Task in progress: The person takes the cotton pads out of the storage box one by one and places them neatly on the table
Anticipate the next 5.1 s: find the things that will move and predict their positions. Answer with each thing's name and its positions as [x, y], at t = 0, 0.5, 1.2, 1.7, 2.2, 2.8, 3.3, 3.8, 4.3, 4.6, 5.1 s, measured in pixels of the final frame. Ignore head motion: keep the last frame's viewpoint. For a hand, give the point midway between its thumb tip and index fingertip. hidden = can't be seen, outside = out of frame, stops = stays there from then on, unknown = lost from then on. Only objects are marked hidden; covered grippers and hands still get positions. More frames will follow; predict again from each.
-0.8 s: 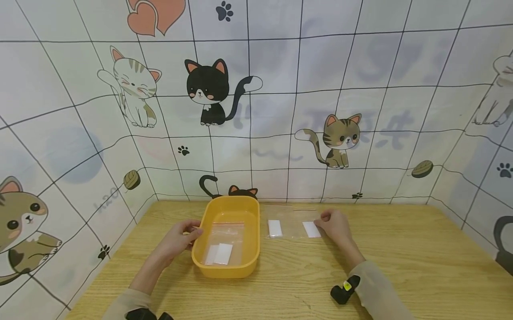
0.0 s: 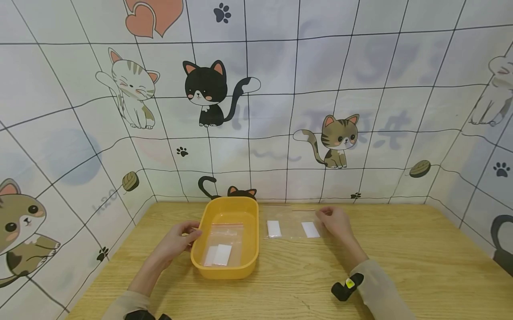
right hand: [322, 213] [316, 209] [303, 206] [291, 207] [282, 207] [273, 210] [261, 214] [252, 217] [243, 221] [240, 223] [234, 229]

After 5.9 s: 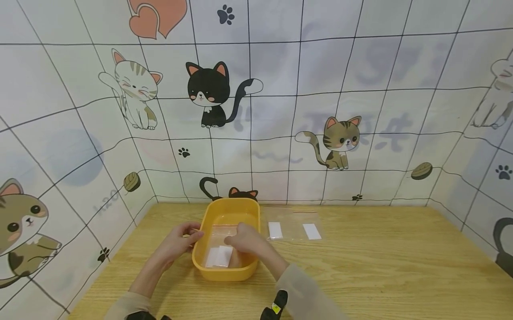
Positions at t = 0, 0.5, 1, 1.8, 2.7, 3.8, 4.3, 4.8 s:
clear zip bag with white cotton pad: [224, 247] [223, 247] [222, 247] [221, 246] [221, 244] [225, 226] [227, 219] [230, 217]
right hand: [233, 242] [231, 245] [232, 244] [229, 249] [228, 245] [231, 225] [235, 219] [237, 216]

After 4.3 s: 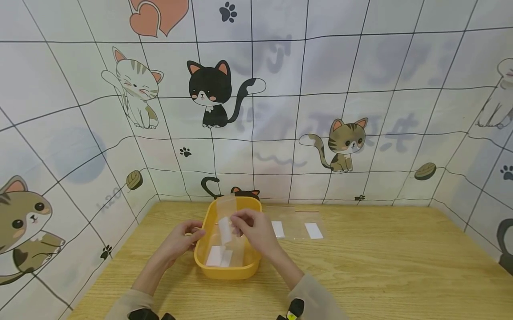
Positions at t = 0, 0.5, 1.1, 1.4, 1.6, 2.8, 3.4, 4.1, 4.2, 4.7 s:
clear zip bag with white cotton pad: [228, 220] [230, 219] [245, 216] [252, 215] [258, 213] [288, 212] [304, 213] [320, 212] [322, 213] [330, 215]
right hand: [235, 221] [237, 218] [253, 215] [259, 213] [267, 210] [296, 206] [311, 205] [329, 205] [330, 205] [339, 206]

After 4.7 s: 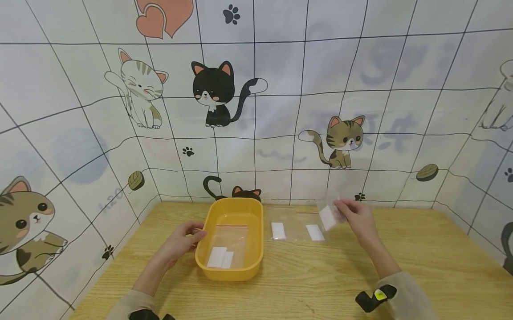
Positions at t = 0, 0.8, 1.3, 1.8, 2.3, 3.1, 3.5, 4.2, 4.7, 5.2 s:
clear zip bag with white cotton pad: [331, 211] [337, 218] [339, 221] [340, 224] stops
right hand: [340, 202] [346, 209] [348, 214] [352, 219] [353, 221] [354, 225] [356, 225] [349, 217] [343, 213] [333, 210]

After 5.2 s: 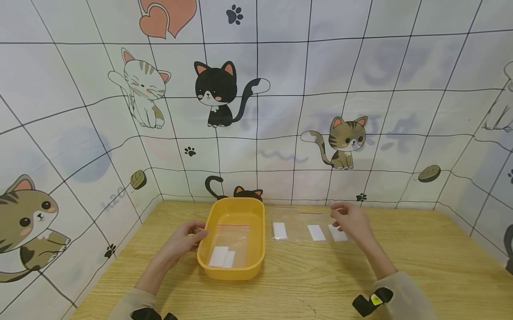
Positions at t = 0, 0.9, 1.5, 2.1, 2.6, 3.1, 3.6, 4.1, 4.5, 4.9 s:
right hand: [334, 210] [314, 209] [300, 212] [283, 215] [271, 215] [259, 218] [249, 222] [244, 228] [238, 234] [236, 237]

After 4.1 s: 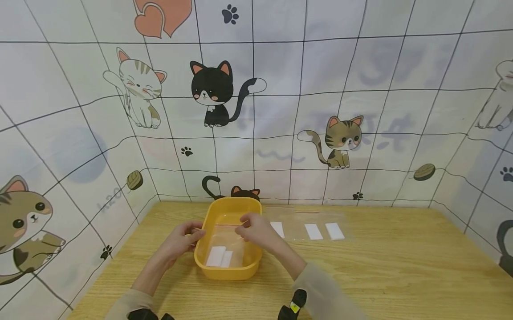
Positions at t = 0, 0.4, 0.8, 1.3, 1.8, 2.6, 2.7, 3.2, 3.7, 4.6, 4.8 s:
right hand: [241, 227] [236, 233] [233, 237] [233, 249] [237, 243] stops

